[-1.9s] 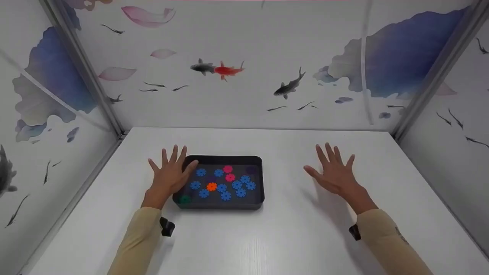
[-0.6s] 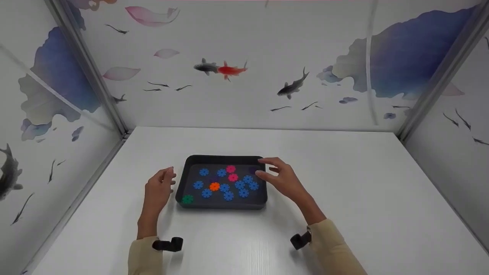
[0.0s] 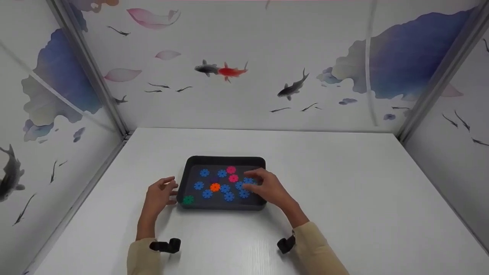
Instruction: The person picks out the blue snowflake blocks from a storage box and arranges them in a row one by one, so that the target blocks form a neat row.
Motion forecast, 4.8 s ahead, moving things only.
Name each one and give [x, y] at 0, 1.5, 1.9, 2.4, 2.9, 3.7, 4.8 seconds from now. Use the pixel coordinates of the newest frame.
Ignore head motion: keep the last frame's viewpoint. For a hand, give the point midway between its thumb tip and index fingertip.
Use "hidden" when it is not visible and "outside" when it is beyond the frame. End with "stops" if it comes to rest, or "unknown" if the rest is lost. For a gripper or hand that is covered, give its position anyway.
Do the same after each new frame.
left hand: [180, 179] [187, 187] stops
right hand: [247, 181] [248, 193] stops

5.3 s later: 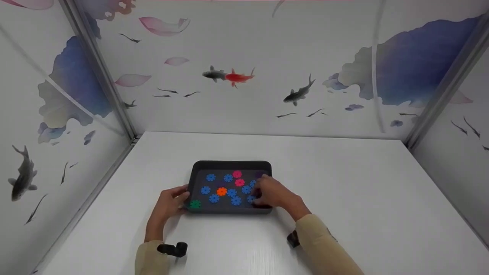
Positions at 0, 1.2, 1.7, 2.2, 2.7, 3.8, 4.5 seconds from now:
blue snowflake block: [251, 199] [285, 174] [289, 180] hidden hidden hidden hidden
right hand: [256, 200] [288, 176] [293, 182] [282, 176] [269, 181] [263, 189] [262, 190]

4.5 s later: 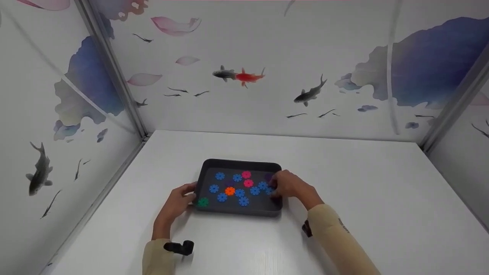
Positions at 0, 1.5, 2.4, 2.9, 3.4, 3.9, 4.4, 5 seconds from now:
blue snowflake block: [270, 191] [272, 181] [297, 178] [307, 182] stops
right hand: [271, 191] [276, 183] [300, 180] [310, 183] [312, 182] [314, 186] [313, 183] [289, 170]

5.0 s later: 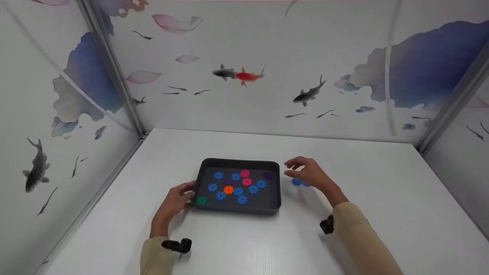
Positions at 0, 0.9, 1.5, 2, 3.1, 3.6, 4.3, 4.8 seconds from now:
blue snowflake block: [261, 184] [261, 184] [261, 184] [260, 186] [261, 185] [262, 183] [279, 172] [299, 172]
right hand: [288, 170] [265, 182] [263, 185] [264, 185] [264, 185] [265, 183] [282, 174] [301, 174]

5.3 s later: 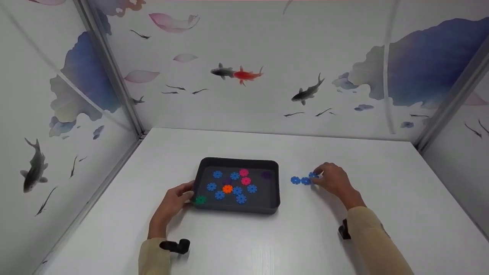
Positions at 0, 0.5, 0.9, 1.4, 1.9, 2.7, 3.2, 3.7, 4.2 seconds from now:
right hand: [316, 177] [317, 181] [317, 180] [291, 172] [266, 176] [255, 187] stops

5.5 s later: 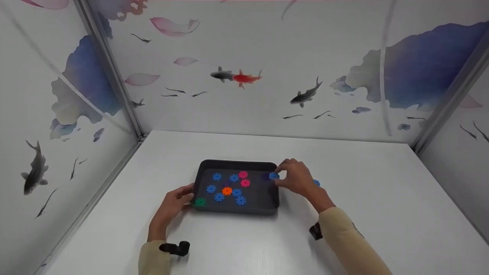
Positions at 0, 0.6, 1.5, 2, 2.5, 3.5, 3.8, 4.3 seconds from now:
blue snowflake block: [274, 176] [305, 176] [325, 182] stops
right hand: [278, 178] [308, 178] [328, 184] [327, 185] [318, 171] [257, 186] [251, 192] [247, 199]

